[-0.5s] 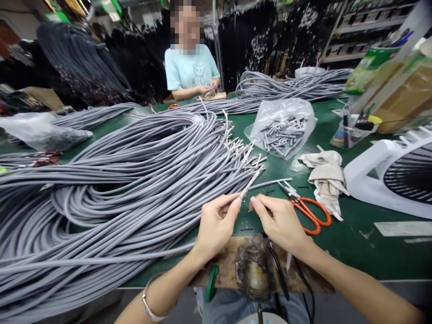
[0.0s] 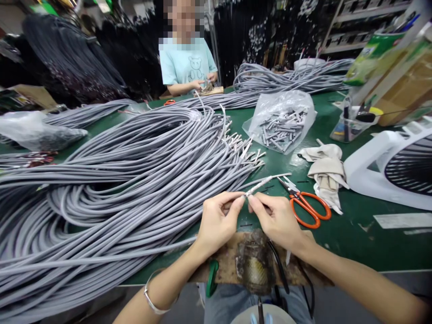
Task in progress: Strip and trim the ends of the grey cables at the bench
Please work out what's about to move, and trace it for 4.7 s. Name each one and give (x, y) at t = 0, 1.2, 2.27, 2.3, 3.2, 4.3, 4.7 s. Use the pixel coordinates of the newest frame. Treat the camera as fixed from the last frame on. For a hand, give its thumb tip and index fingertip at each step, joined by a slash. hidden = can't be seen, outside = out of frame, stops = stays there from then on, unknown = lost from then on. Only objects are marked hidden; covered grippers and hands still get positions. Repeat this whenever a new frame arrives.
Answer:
grey cable with stripped end: (244, 195) (239, 195) (242, 198) (242, 199) (235, 193) stops
left hand: (245, 200)/(249, 196) (239, 200)/(242, 197) (243, 204)/(244, 200) (243, 204)/(244, 200) (234, 197)/(238, 198) stops
right hand: (249, 198)/(255, 216) (251, 201)/(258, 216) (249, 201)/(256, 220) (249, 203)/(256, 220) (250, 199)/(254, 212) (244, 224)/(251, 238) (245, 201)/(251, 219)

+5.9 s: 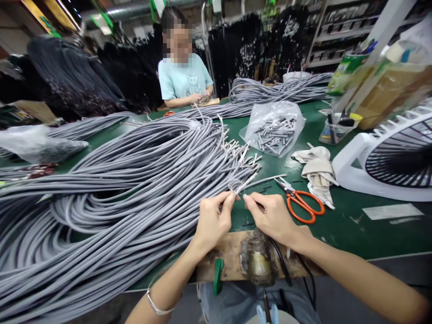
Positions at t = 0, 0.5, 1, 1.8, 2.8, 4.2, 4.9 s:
thin dark metal pick: hidden hidden hidden hidden hidden (252, 185) (270, 184)
left hand: (234, 196)/(241, 199) (237, 198)/(244, 203) (237, 200)/(243, 199) (239, 197)/(242, 196) (240, 199)/(246, 201) (242, 200)/(238, 199) (234, 197)/(229, 198)
right hand: (246, 198)/(251, 214) (245, 197)/(251, 216) (245, 203)/(248, 215) (245, 212)/(252, 228) (246, 197)/(251, 215) (244, 206)/(240, 184) (256, 181)/(261, 187)

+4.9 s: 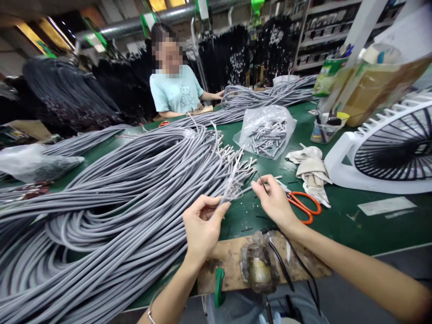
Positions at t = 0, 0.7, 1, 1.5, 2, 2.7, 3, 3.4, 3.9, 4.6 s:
grey cable with stripped end: (224, 200) (231, 201) (232, 201) (235, 203) (226, 199) (231, 199) (225, 199) (228, 200) (230, 199) (237, 205)
thin dark metal pick: (265, 187) (256, 210) (257, 211) (262, 194) (268, 176) (258, 200) (256, 205) (254, 213) (255, 212) (258, 209)
left hand: (229, 203)/(225, 204) (233, 204)/(230, 203) (231, 206)/(231, 206) (233, 208)/(238, 213) (228, 202)/(228, 201) (230, 205)/(228, 199) (225, 204)/(228, 195) (230, 204)/(230, 195) (230, 207)/(231, 196) (236, 210)/(233, 194)
right hand: (251, 185)/(256, 191) (243, 203)/(244, 213) (243, 203)/(249, 218) (246, 207)/(244, 212) (258, 175)/(254, 179) (237, 202)/(238, 199) unknown

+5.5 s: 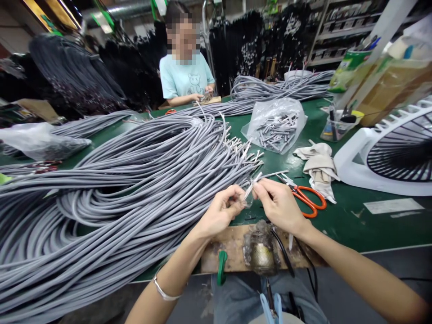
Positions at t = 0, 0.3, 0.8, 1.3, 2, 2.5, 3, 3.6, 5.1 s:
grey cable with stripped end: (243, 197) (237, 195) (243, 191) (235, 190) (241, 190) (231, 185) (240, 193) (243, 195) (233, 191)
thin dark metal pick: (267, 193) (302, 158) (272, 189) (302, 170) (266, 198) (264, 191) (262, 185) (267, 187) (306, 164)
left hand: (251, 203)/(243, 206) (246, 199)/(228, 203) (246, 195)/(243, 195) (239, 188)/(242, 196) (244, 192)/(245, 200) (239, 189)/(236, 189) (250, 198)/(244, 186) (251, 200)/(250, 191) (236, 195)/(233, 197)
right hand: (257, 184)/(261, 200) (289, 159)/(292, 174) (252, 189)/(251, 195) (277, 171)/(272, 180) (251, 191)/(255, 208) (309, 161)/(305, 180) (244, 192)/(244, 191) (244, 195)/(250, 199) (284, 164)/(284, 168)

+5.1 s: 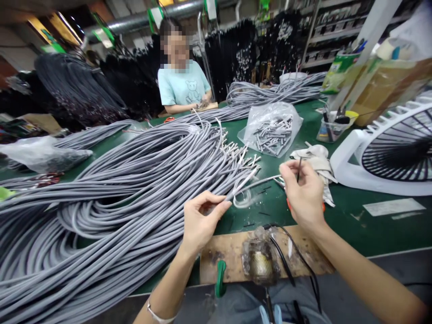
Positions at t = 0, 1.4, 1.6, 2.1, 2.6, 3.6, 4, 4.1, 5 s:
grey cable with stripped end: (228, 199) (236, 205) (239, 207) (242, 205) (238, 209) (226, 206) (232, 212) (233, 204) (218, 197)
thin dark metal pick: (299, 170) (265, 204) (263, 201) (264, 196) (265, 191) (271, 199) (269, 200) (265, 194) (271, 193)
left hand: (232, 203)/(228, 205) (237, 209)/(233, 203) (241, 210)/(236, 204) (234, 214)/(244, 219) (237, 204)/(221, 208) (233, 208)/(232, 197) (237, 210)/(241, 208) (235, 203)/(241, 212) (213, 184)/(221, 193)
right hand: (278, 171)/(279, 174) (249, 201)/(252, 207) (247, 201)/(251, 206) (264, 178)/(268, 186) (243, 207)/(242, 185) (251, 202)/(254, 193) (249, 201)/(249, 188) (250, 197)/(249, 184) (254, 191)/(256, 199)

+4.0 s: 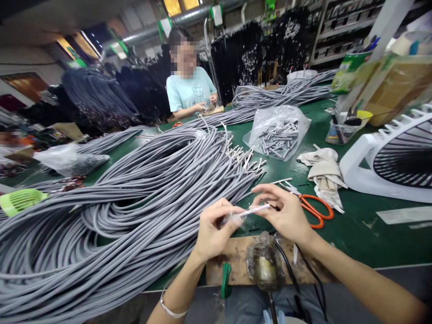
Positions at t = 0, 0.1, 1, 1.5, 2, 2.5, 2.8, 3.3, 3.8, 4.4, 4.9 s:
grey cable with stripped end: (236, 217) (237, 209) (222, 202) (248, 210) (236, 203) (240, 210) (247, 210) (242, 205) (243, 222) (240, 208) (236, 215)
thin dark metal pick: (272, 205) (268, 199) (274, 199) (285, 197) (275, 207) (274, 215) hidden hidden hidden hidden hidden
left hand: (240, 215)/(244, 213) (238, 209)/(245, 217) (217, 189)/(225, 198) (263, 223)/(253, 187) (243, 199)/(248, 199) (247, 203)/(253, 211) (254, 201)/(258, 215) (253, 202)/(251, 216) (251, 220)/(257, 225) (245, 205)/(248, 206) (239, 211)/(244, 222)
right hand: (252, 206)/(252, 194) (253, 202)/(252, 189) (257, 196)/(259, 204) (266, 193)/(267, 193) (261, 201)/(260, 210) (259, 205)/(260, 215) (262, 205)/(259, 212) (266, 194)/(261, 187) (259, 210)/(260, 216) (262, 210)/(256, 215) (250, 217)/(253, 225)

